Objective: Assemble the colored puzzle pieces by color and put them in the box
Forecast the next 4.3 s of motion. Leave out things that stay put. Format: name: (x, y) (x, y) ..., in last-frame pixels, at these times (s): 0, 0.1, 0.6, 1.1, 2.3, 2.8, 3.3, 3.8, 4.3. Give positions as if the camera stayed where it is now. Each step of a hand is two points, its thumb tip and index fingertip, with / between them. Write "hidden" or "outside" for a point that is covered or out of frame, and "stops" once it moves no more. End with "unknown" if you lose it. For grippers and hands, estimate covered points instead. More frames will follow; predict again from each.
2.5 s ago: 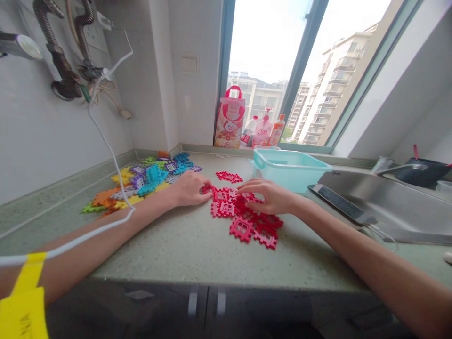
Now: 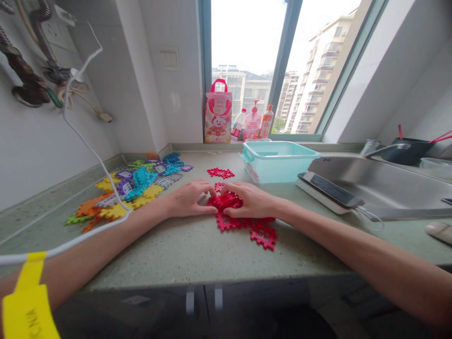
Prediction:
stack of red puzzle pieces: (225, 201) (225, 201) (223, 199) (224, 197) (273, 151) (273, 153) (278, 154) stops
left hand: (216, 211)/(214, 202) (216, 211)/(214, 200) (214, 211)/(213, 191) (222, 208)/(213, 180) (225, 216)/(230, 193) stops
right hand: (226, 212)/(219, 199) (226, 211)/(219, 201) (224, 212)/(221, 197) (222, 207)/(214, 196) (267, 153)/(273, 153) (268, 151)/(273, 155) (266, 153)/(273, 156) stops

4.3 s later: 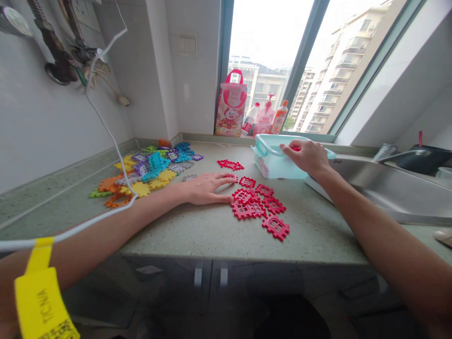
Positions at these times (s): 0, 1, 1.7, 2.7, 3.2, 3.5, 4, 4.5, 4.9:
stack of red puzzle pieces: (295, 148) (283, 170) stops
stack of red puzzle pieces: (230, 165) (230, 165) (230, 165) (229, 165) (231, 179) (235, 180) (230, 181) (234, 177) (237, 180)
left hand: (235, 202)/(239, 183) (235, 201)/(239, 183) (233, 201)/(238, 183) (233, 201)/(237, 186) (226, 189)/(231, 180) (225, 194)/(231, 188) (225, 193)/(224, 180) (230, 184)/(230, 176) (229, 188)/(234, 183)
right hand: (281, 147)/(288, 154) (282, 146)/(290, 158) (282, 146)/(283, 149) (236, 173)/(229, 167) (245, 179)/(236, 177) (257, 186)/(250, 186) (258, 190)/(251, 188) (258, 186)/(251, 181) (248, 181)/(244, 175)

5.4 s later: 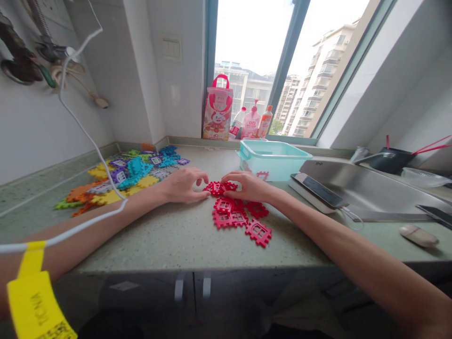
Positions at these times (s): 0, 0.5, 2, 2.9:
left hand: (209, 194)/(207, 187) (202, 192)/(205, 193) (218, 199)/(225, 190) (176, 163)/(156, 168)
right hand: (224, 193)/(220, 187) (226, 192)/(221, 186) (205, 208)/(183, 200) (253, 189)/(250, 189)

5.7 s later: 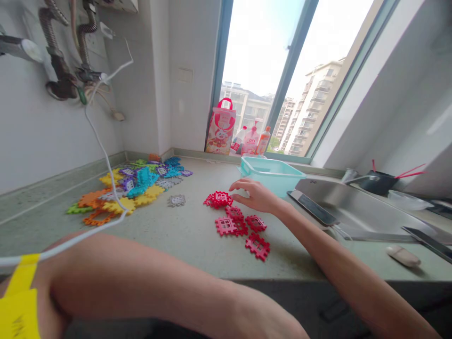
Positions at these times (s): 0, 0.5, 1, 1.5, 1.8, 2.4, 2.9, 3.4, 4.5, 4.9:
red square puzzle piece: (256, 223) (256, 223) (256, 223) (256, 223) (256, 223) (256, 223) (256, 223) (256, 223) (234, 197) (224, 196)
red square puzzle piece: (234, 214) (234, 214) (240, 215) (241, 215) (240, 214) (239, 217) (237, 200) (226, 188) hidden hidden
right hand: (232, 198)/(230, 196) (247, 208)/(240, 210) (247, 217)/(237, 214) (249, 220)/(236, 215) (249, 219)/(235, 214) (246, 223)/(227, 213) (237, 208)/(234, 198) (227, 195)/(229, 187) (240, 206)/(233, 195) (224, 198)/(224, 193)

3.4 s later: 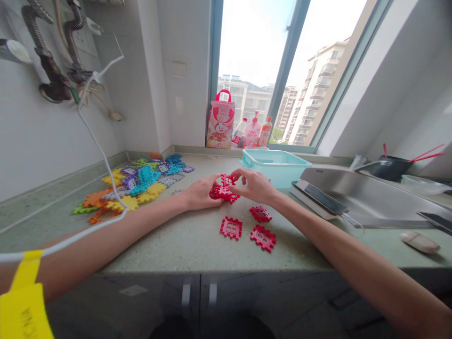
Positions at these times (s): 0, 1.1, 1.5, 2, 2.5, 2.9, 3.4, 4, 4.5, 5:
red square puzzle piece: (263, 237) (263, 237) (263, 237) (263, 237) (263, 237) (263, 237) (261, 237) (234, 214) (228, 174) (224, 185)
red square puzzle piece: (231, 228) (231, 228) (231, 228) (232, 228) (228, 183) (224, 186) (222, 183) hidden hidden hidden
red square puzzle piece: (261, 214) (236, 190) (226, 189) hidden hidden hidden hidden hidden hidden hidden
left hand: (223, 201)/(226, 177) (222, 201)/(225, 173) (223, 201)/(224, 172) (223, 201)/(221, 171) (224, 201)/(225, 172) (222, 200)/(222, 170) stops
right hand: (230, 188)/(231, 181) (243, 199)/(235, 188) (227, 192)/(226, 187) (232, 243)/(230, 221) (229, 192)/(225, 186) (225, 190)/(225, 189) (266, 247)/(247, 224) (242, 221)/(227, 211) (230, 180)/(225, 172) (229, 190)/(225, 168)

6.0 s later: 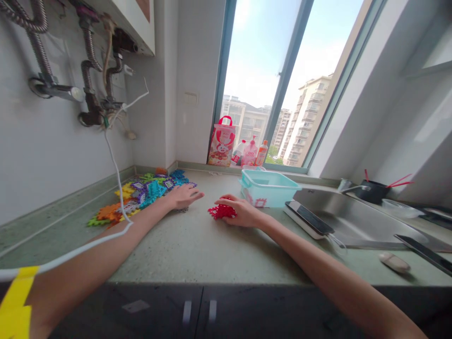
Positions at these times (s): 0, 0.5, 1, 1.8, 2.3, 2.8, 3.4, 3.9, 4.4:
stack of red puzzle pieces: (222, 212) (229, 206) (291, 166) (280, 176) (276, 188) (274, 188) (275, 198) stops
right hand: (226, 219)/(215, 204) (231, 214)/(218, 203) (284, 169)/(288, 157) (276, 180)/(277, 170) (272, 193)/(271, 185) (271, 189)/(273, 179) (273, 181)/(274, 184) (273, 180)/(276, 189) (272, 178)/(277, 190)

